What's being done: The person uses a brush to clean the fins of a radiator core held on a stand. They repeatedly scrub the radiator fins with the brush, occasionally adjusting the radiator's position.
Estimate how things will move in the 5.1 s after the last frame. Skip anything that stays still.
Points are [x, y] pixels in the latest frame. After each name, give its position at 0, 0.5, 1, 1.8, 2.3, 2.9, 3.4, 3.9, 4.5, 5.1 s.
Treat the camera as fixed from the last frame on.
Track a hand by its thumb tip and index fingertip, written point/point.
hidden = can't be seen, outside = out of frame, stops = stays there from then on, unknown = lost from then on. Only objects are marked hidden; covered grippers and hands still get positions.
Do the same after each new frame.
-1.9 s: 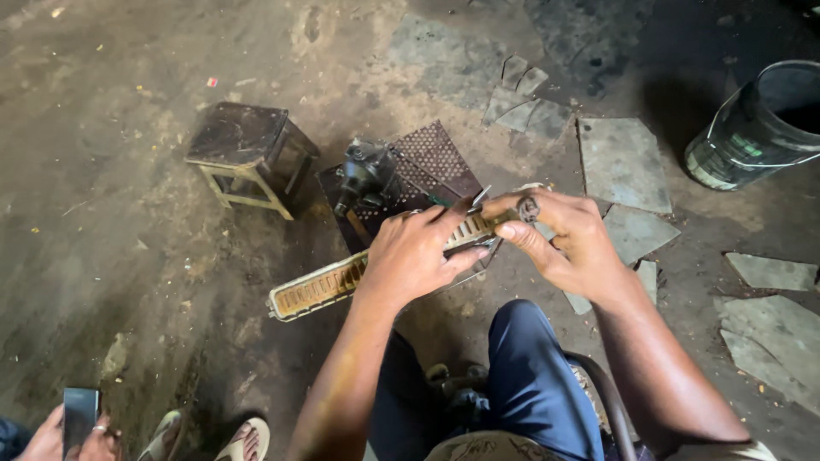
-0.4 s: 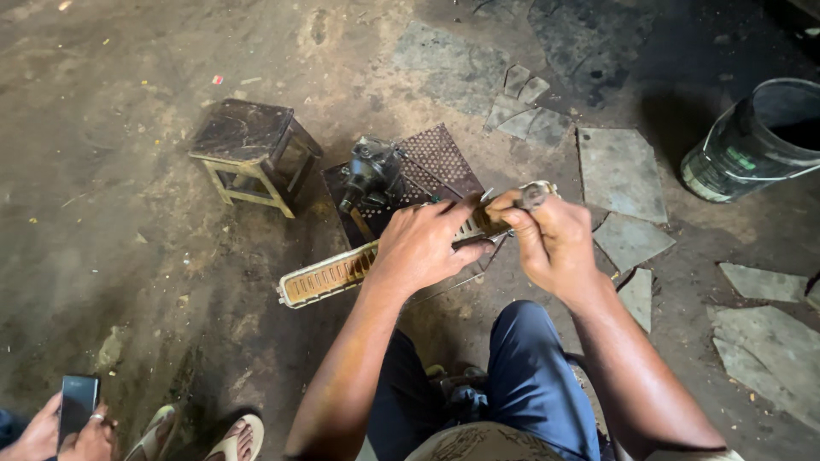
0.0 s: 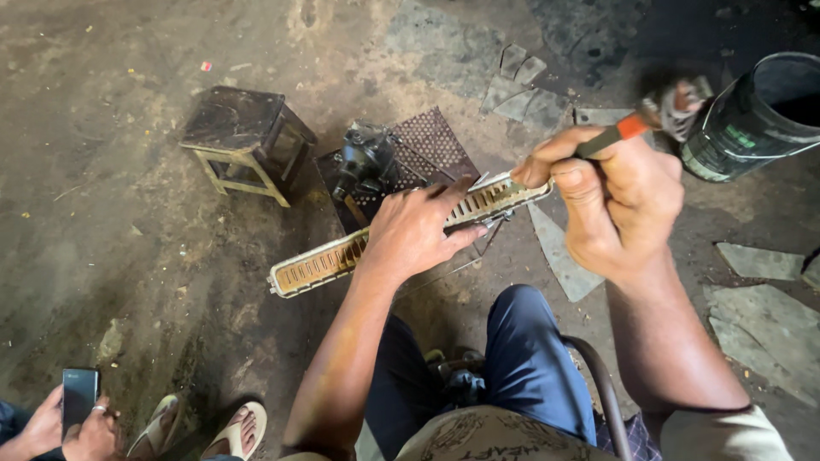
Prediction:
long flat cleaning rod with orange band: [597, 143] [517, 180] [527, 159] [549, 159] [523, 161] [512, 179] [653, 129] [517, 185] [635, 107] [625, 99]
right hand: [569, 173]/[554, 163] [504, 184]/[496, 184] [508, 161]/[501, 163] [534, 162]/[519, 165] [506, 161]/[496, 164] [500, 181]/[494, 186] [624, 153]/[589, 147] [495, 204]/[493, 190] [562, 147]/[562, 136] [637, 87]/[617, 77]

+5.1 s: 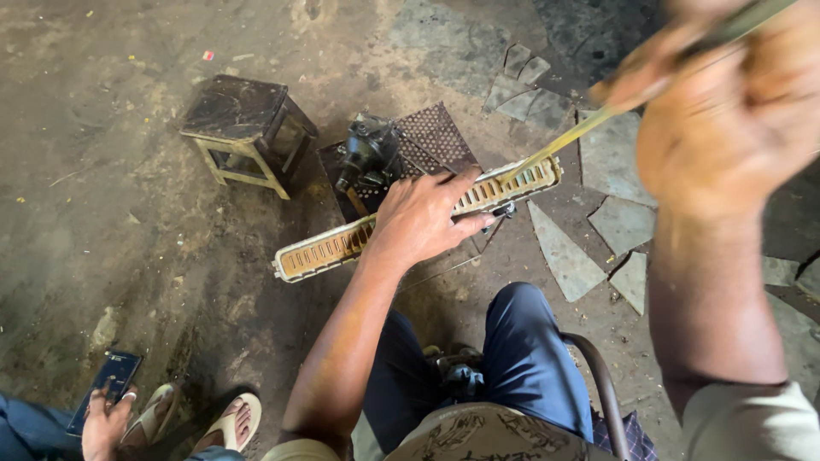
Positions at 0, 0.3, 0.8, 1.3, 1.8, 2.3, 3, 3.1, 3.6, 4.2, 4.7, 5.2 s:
long flat cleaning rod with orange band: [647, 83] [632, 91] [662, 97] [653, 89] [652, 107] [636, 107] [560, 149] [548, 160] [538, 157] [557, 162] [603, 117] [545, 161]
right hand: [660, 70]/[640, 61] [685, 42]/[661, 30] outside [746, 4]/outside [741, 47]/[714, 14] [520, 175]/[516, 167] [525, 172]/[515, 167] [518, 178]/[511, 170] [513, 179]/[507, 165] [516, 180]/[514, 172] [550, 145]/[540, 139] [519, 180]/[514, 174]

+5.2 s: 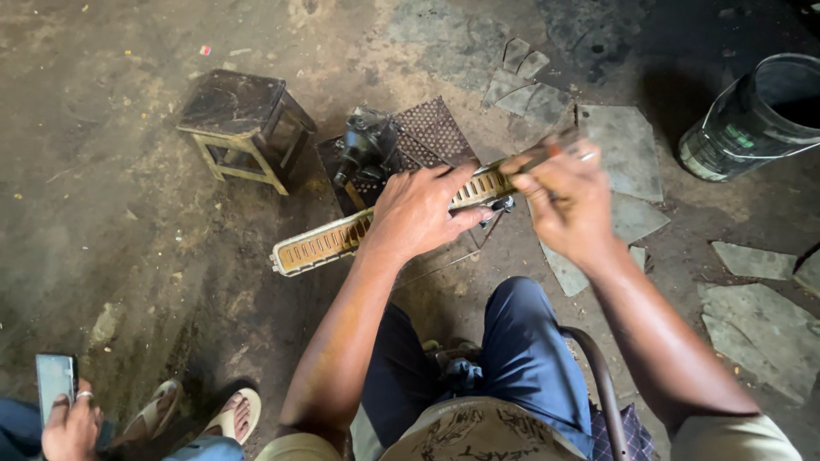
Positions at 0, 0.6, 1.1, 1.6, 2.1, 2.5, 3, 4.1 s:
long flat cleaning rod with orange band: [541, 156] [644, 90] [534, 160] [579, 111] [544, 143] [526, 131] [529, 136] [525, 147]
left hand: [488, 216]/[473, 167] [488, 216]/[473, 168] [464, 222]/[443, 165] [457, 226]/[431, 173] [455, 224]/[431, 173] [454, 222]/[430, 172] [473, 212]/[460, 163] [520, 171]/[516, 158]
right hand: [515, 176]/[510, 169] [602, 111]/[585, 112] [513, 177]/[510, 168] [533, 148]/[531, 139] [516, 162]/[512, 155] [504, 158]/[504, 147] [498, 204]/[502, 153] [501, 200]/[511, 157]

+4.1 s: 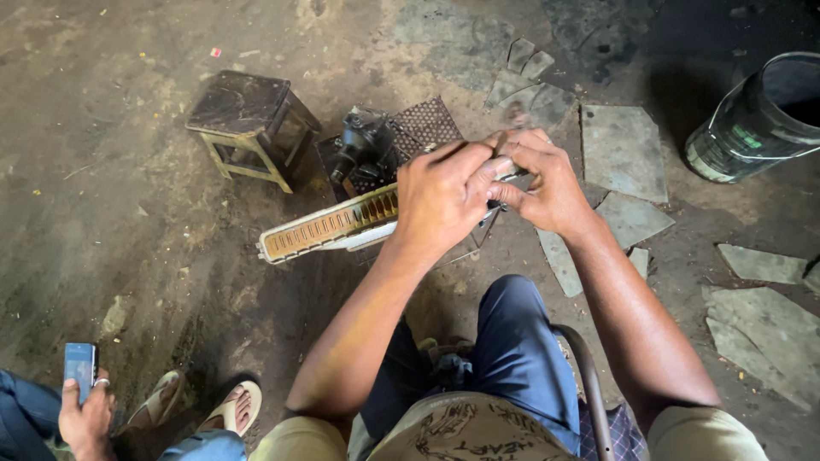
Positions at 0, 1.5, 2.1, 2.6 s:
long flat cleaning rod with orange band: [502, 141] [500, 114] [509, 153] [511, 72]
left hand: [498, 164]/[494, 152] [510, 143]/[507, 134] [495, 179]/[495, 161] [527, 103]/[518, 89]

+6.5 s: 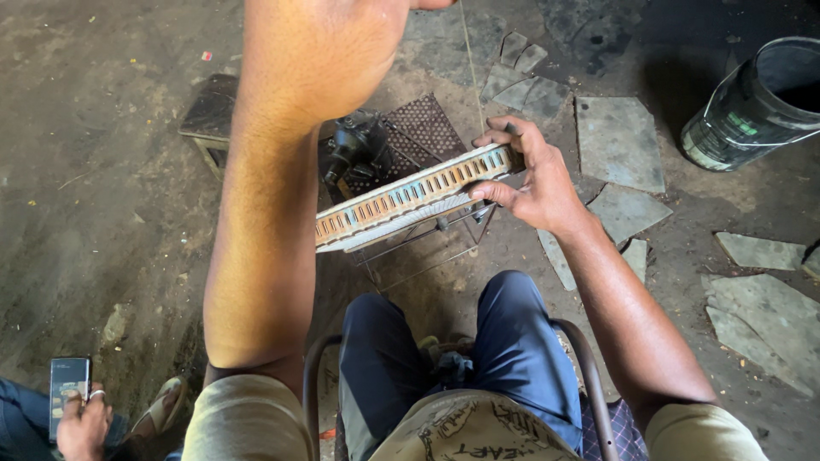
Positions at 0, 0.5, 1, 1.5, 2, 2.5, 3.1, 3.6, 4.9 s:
long flat cleaning rod with orange band: hidden hidden [493, 70] [508, 109] [529, 116] [497, 148] [502, 142] [504, 139] [489, 139]
right hand: [471, 196]/[496, 121] [471, 198]/[495, 121] [471, 198]/[496, 124] [474, 194]/[498, 124] [473, 191]/[490, 140] [472, 195]/[493, 125] [535, 171]/[539, 67] [488, 139]/[490, 110] [488, 116]/[484, 91]

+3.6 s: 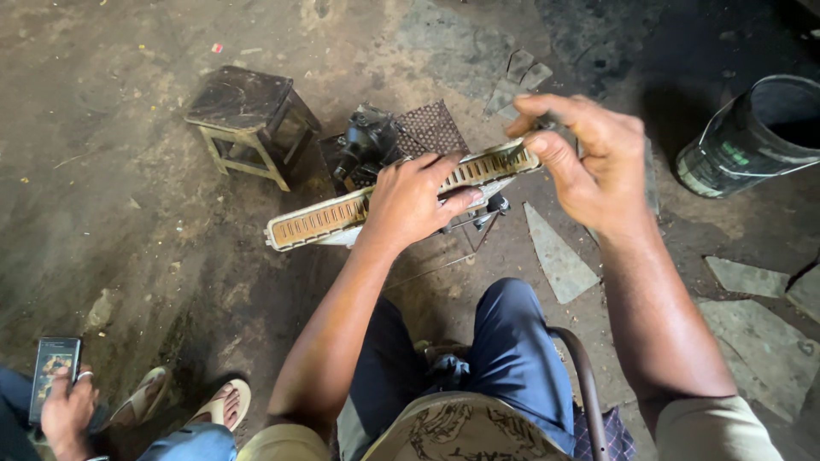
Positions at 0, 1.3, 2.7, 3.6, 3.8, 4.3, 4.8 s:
long flat cleaning rod with orange band: [533, 133] [520, 131] [558, 108] [555, 92] [521, 125] [561, 102] [515, 131]
right hand: [519, 131]/[521, 105] [521, 109]/[518, 86] [606, 66]/[602, 7] [598, 46]/[589, 13] [523, 86]/[527, 58] [604, 54]/[600, 13] [508, 110]/[510, 92]

